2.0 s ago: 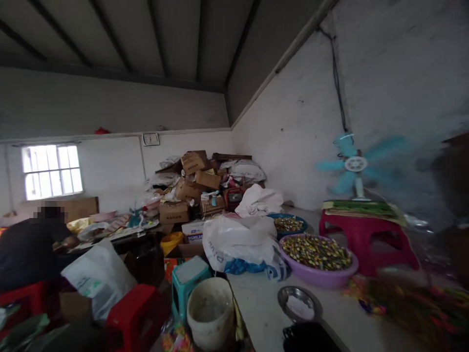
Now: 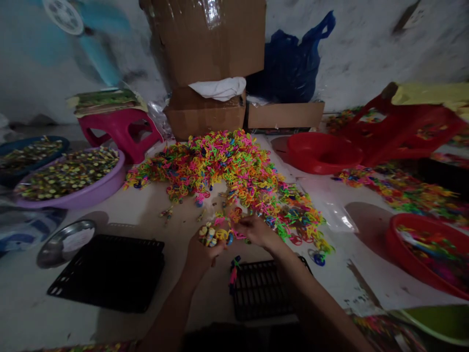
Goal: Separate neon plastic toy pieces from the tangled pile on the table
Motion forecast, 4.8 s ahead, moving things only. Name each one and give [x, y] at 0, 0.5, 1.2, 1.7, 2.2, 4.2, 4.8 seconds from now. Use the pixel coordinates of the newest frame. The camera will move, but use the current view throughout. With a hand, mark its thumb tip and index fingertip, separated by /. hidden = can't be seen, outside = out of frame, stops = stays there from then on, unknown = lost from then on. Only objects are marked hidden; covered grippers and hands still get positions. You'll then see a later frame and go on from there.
handful of small yellow-white toy parts: [207, 236] [202, 233] [195, 230] [195, 230] [202, 229] [209, 226] [209, 233]
pink, blue and yellow plastic toy cluster: [229, 235] [223, 232] [220, 232] [221, 228] [223, 232] [228, 230] [234, 222]
left hand: [224, 241]/[215, 239] [221, 239]/[213, 242] [214, 233]/[207, 237] [213, 234]/[206, 238] [218, 241]/[213, 242] [231, 228]/[229, 226] [227, 234]/[223, 234]
right hand: [232, 225]/[243, 234] [230, 231]/[229, 225] [239, 214]/[225, 217] [226, 230]/[225, 227] [228, 230]/[227, 229] [233, 227]/[224, 218] [238, 221]/[243, 230]

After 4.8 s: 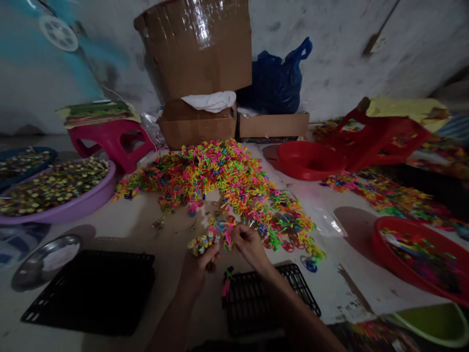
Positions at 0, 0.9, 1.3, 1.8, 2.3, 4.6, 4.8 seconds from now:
handful of small yellow-white toy parts: [200, 244] [205, 259] [203, 249] [194, 253] hidden [200, 248] [193, 252]
pink, blue and yellow plastic toy cluster: [225, 231] [224, 248] [237, 238] hidden hidden hidden hidden
orange, yellow and green plastic toy cluster: hidden hidden hidden [234, 227] [221, 251] hidden hidden
left hand: [218, 244]/[215, 245] [221, 260]/[215, 255] [214, 253]/[209, 256] [207, 254]/[202, 260] unknown
right hand: [230, 230]/[235, 239] [229, 242]/[235, 253] [247, 231]/[249, 242] [235, 231]/[233, 230] [232, 246]/[227, 236] [218, 233]/[225, 231] [216, 232]/[218, 233]

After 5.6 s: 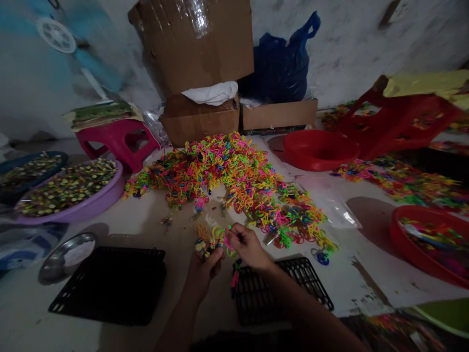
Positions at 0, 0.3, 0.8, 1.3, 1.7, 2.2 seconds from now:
handful of small yellow-white toy parts: [204, 247] [213, 256] [217, 243] [211, 247] [208, 246] [210, 234]
yellow plastic toy with blue ring: hidden hidden [226, 233] [226, 231] [226, 237] [243, 230]
left hand: [222, 249]/[218, 257] [230, 256]/[224, 265] [227, 245]/[222, 247] [228, 245]/[221, 242] [225, 245]/[222, 249] [215, 232]/[212, 227]
right hand: [229, 233]/[236, 242] [232, 233]/[240, 242] [235, 227]/[230, 222] [233, 227]/[235, 232] [230, 234]/[234, 241] [253, 219]/[255, 224]

